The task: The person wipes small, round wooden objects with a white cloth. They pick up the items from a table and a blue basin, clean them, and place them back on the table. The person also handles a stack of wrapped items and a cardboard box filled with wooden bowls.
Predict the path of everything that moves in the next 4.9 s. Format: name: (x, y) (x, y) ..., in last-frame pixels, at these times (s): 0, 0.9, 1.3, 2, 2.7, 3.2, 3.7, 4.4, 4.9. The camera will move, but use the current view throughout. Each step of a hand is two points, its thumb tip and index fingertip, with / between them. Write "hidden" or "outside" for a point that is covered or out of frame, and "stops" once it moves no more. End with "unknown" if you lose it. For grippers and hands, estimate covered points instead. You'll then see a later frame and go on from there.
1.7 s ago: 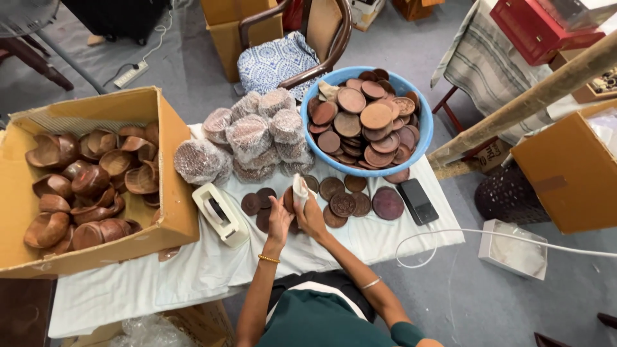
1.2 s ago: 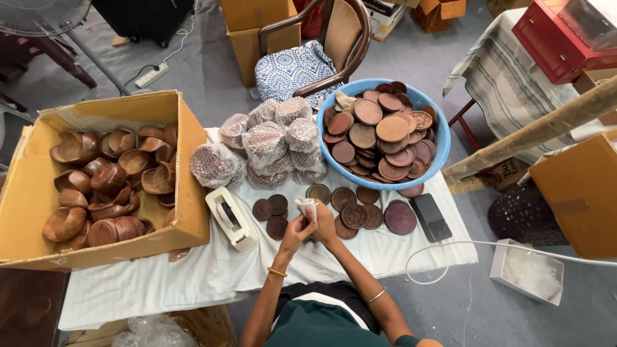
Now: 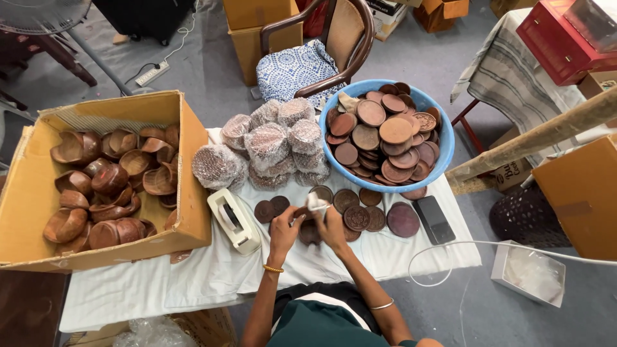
white cloth: (317, 203) (302, 213) (316, 202) (317, 202) (301, 207) (300, 203) (311, 208) (306, 199) (302, 193)
reddish-brown wooden coaster: (302, 212) (301, 206) (301, 203) (300, 205) (283, 205) hidden hidden (304, 211) (300, 202)
left hand: (304, 214)/(299, 211) (306, 226)/(307, 220) (302, 205)/(301, 202) (298, 203)/(298, 198) (287, 207)/(284, 197) (282, 210)/(301, 199) (302, 210)/(314, 221) (285, 199)/(309, 191) (283, 189)/(312, 174)
right hand: (314, 210)/(315, 203) (300, 223)/(301, 207) (314, 207)/(305, 213) (314, 207)/(306, 209) (296, 217)/(296, 214) (283, 224)/(282, 201) (309, 207)/(311, 200) (306, 208)/(305, 198) (305, 197)/(304, 187)

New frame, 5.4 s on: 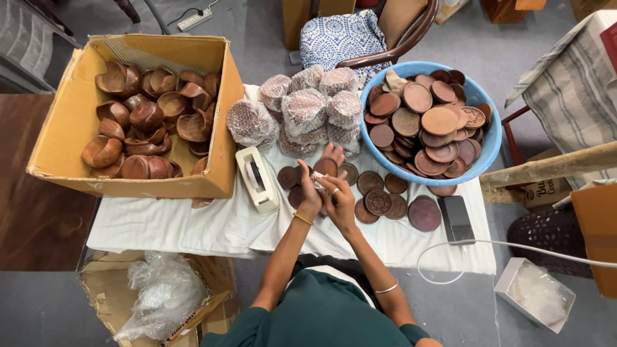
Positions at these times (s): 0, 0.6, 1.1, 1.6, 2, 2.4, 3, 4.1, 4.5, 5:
white cloth: (319, 180) (322, 179) (328, 173) (332, 164) (322, 177) (341, 167) (336, 175) (343, 172) (340, 170) (330, 172)
reddish-brown wooden coaster: (326, 169) (323, 170) (320, 168) (324, 176) (323, 167) (329, 171) (326, 168) (328, 170) (333, 181) (331, 178)
left hand: (295, 159)/(329, 144) (297, 166)/(319, 152) (296, 165)/(324, 151) (304, 166)/(328, 159) (297, 164)/(318, 150) (310, 164)/(333, 154) (309, 163)/(329, 153) (322, 168)/(329, 155) (329, 174)/(340, 170) (322, 169)/(334, 161)
right hand: (322, 191)/(320, 178) (323, 188)/(326, 177) (329, 183)/(334, 172) (337, 172)/(337, 162) (324, 186)/(325, 175) (343, 174)/(345, 165) (338, 180)/(341, 173) (342, 179)/(345, 172) (338, 178)/(338, 165) (331, 185)/(332, 172)

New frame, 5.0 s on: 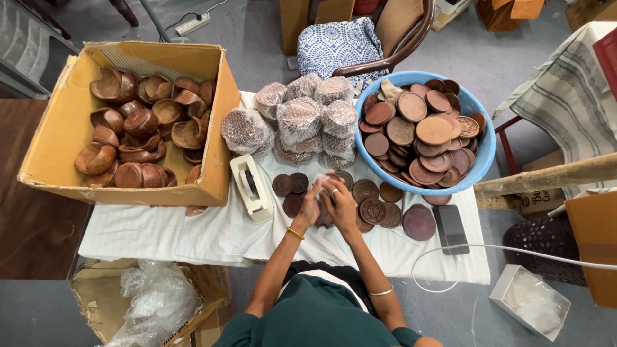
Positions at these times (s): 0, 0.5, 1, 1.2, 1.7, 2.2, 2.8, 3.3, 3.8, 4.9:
white cloth: (322, 181) (321, 189) (332, 180) (322, 187) (326, 184) (336, 176) (330, 184) (331, 182) (340, 181) (341, 187)
left hand: (314, 178)/(327, 170) (307, 177)/(317, 164) (310, 178)/(322, 165) (309, 178)/(322, 166) (309, 178)/(325, 168) (316, 183)/(326, 172) (319, 184)/(332, 179) (332, 197)/(331, 187) (326, 186)/(326, 185) (332, 193)/(331, 185)
right hand: (323, 194)/(324, 182) (323, 197)/(323, 188) (333, 186)/(334, 177) (324, 195)/(323, 186) (327, 191)/(327, 181) (335, 184)/(336, 174) (329, 190)/(327, 180) (332, 195)/(326, 182) (342, 185)/(343, 175) (339, 188)/(340, 178)

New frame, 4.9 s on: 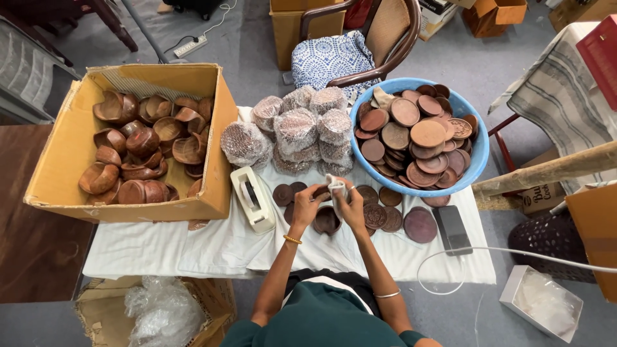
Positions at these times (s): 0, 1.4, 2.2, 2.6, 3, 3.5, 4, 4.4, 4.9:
white cloth: (336, 188) (322, 212) (372, 209) (369, 210) (361, 203) (351, 179) (348, 181) (348, 184) (342, 183)
reddish-brown wooden coaster: (322, 192) (319, 184) (326, 213) (327, 217) (327, 217) hidden hidden hidden hidden
dark brown wooden coaster: (298, 190) (298, 190) (298, 190) (298, 190) (304, 190) (333, 198) (333, 194) (333, 188) (332, 194)
left hand: (329, 195)/(327, 186) (318, 186)/(316, 184) (321, 209)/(320, 198) (302, 193)/(286, 176) (312, 197)/(299, 174) (322, 186)/(342, 183) (323, 186)/(341, 181) (320, 184)/(339, 178) (324, 186)/(339, 184)
right hand: (334, 189)/(335, 179) (315, 215)/(317, 204) (371, 198)/(376, 199) (367, 200)/(375, 197) (357, 197)/(362, 190) (342, 185)/(344, 173) (341, 187)/(343, 170) (342, 187)/(345, 172) (339, 188)/(340, 175)

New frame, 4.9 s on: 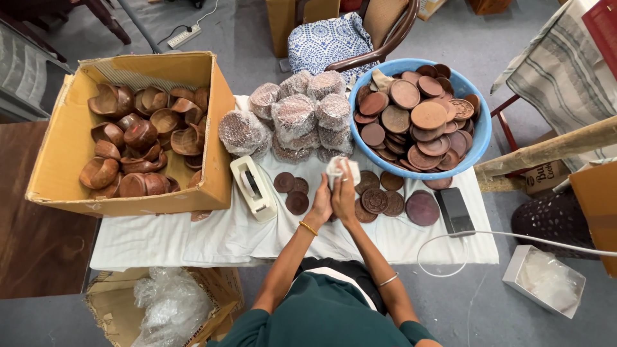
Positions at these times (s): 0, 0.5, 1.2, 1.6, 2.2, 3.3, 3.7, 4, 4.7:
white cloth: (342, 171) (335, 175) (339, 172) (333, 182) (346, 180) (347, 180) (335, 186) (345, 184) (343, 181)
dark brown wooden coaster: (332, 181) hidden hidden hidden (333, 184) (331, 182) (328, 193) (330, 182) (326, 179)
left hand: (325, 174)/(340, 172) (317, 175)/(334, 172) (326, 181)/(336, 175) (330, 199)/(332, 191) (339, 185)/(337, 181) (339, 186)/(338, 175) (329, 197)/(329, 191) (340, 187)/(336, 181) (334, 183)/(332, 173)
right hand: (339, 176)/(340, 162) (328, 183)/(328, 168) (332, 182)/(329, 167) (327, 185)/(325, 177) (353, 178)/(344, 176) (348, 178)/(344, 172) (328, 188)/(331, 179) (345, 180)/(341, 177) (342, 179)/(338, 175)

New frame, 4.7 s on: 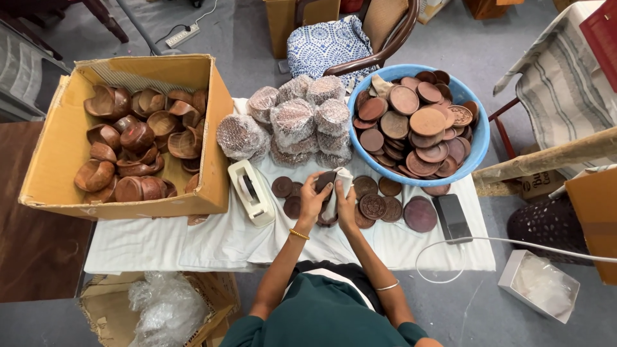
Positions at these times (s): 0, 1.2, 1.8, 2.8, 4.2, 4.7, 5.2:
white cloth: (341, 183) (331, 189) (346, 181) (350, 193) (316, 196) (312, 194) (323, 185)
dark brown wooden coaster: (325, 181) (319, 179) (332, 190) (339, 192) (314, 184) (310, 185) hidden
left hand: (332, 185)/(330, 176) (320, 177)/(315, 166) (330, 193)/(327, 178) (332, 189)/(335, 175) (299, 173)/(316, 165) (299, 177)/(308, 165) (313, 186)/(331, 183)
right hand: (341, 182)/(336, 178) (330, 190)/(326, 188) (346, 179)/(340, 181) (375, 178)/(342, 174) (316, 206)/(312, 193) (310, 205)/(308, 193) (320, 199)/(323, 182)

